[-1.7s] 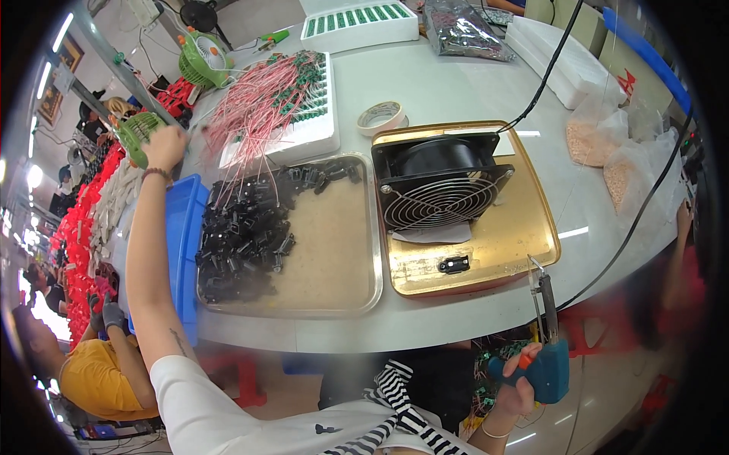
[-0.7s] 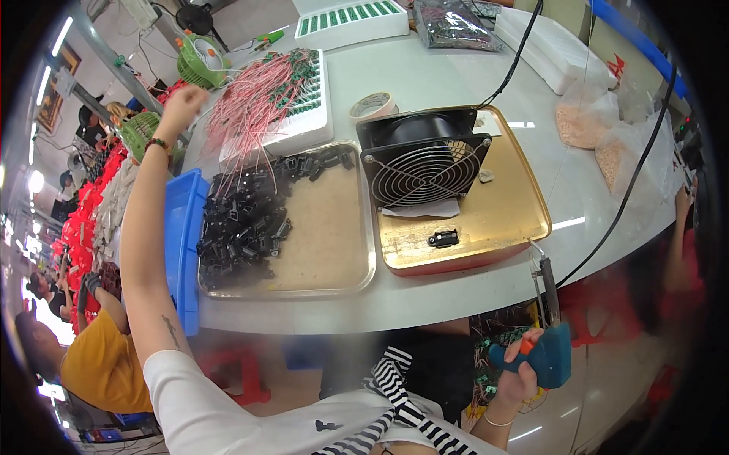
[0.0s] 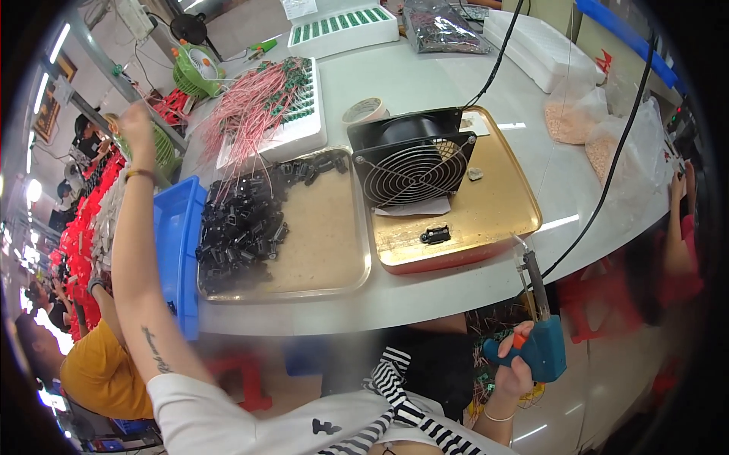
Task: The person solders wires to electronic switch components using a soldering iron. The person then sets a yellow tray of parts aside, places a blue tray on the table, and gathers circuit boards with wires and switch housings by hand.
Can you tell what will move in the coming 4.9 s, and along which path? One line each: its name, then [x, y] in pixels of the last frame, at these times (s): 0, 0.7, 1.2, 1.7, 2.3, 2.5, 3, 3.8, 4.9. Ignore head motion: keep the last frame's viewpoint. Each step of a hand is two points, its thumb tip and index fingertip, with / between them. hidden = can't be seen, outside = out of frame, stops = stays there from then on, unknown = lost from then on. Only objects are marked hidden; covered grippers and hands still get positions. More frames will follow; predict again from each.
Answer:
round green circuit board with wires: [183, 104] [175, 140] [140, 135] [286, 200] [300, 236] stops
left hand: [122, 110]/[124, 109] [148, 119]/[157, 120] [122, 120]/[132, 121] [281, 200]/[279, 193] [230, 160]/[230, 154] [232, 157]/[231, 154] [213, 155]/[222, 147] [221, 158]/[221, 155] [209, 168]/[211, 161]

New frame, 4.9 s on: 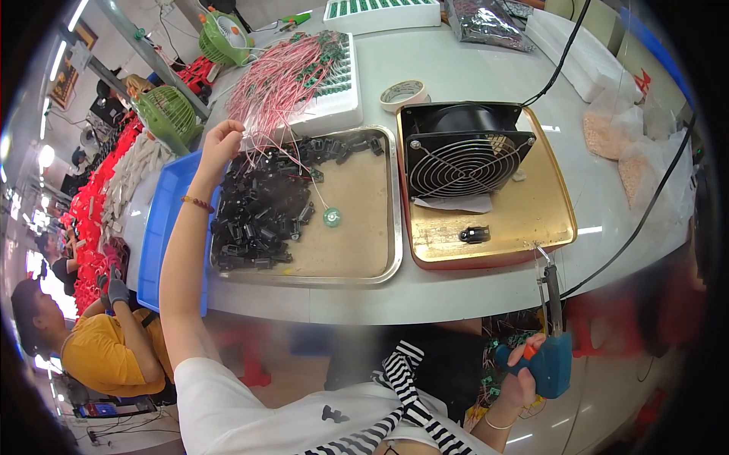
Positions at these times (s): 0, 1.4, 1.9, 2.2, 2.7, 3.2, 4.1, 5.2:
left hand: [239, 134]/[242, 127] [244, 115]/[241, 119] [250, 122]/[254, 115] [248, 123]/[250, 118] [248, 116]/[249, 118] [245, 99]/[248, 95] [259, 99]/[247, 120] [247, 123]/[248, 123]

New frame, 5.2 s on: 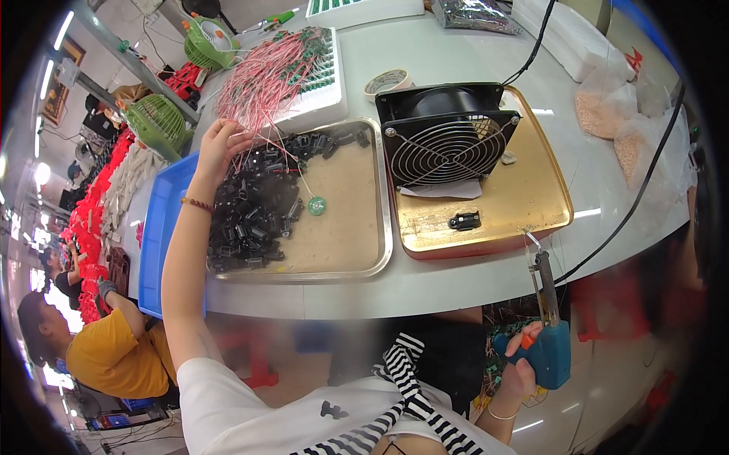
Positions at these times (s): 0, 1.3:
left hand: [234, 125]/[234, 125] [244, 140]/[237, 127]

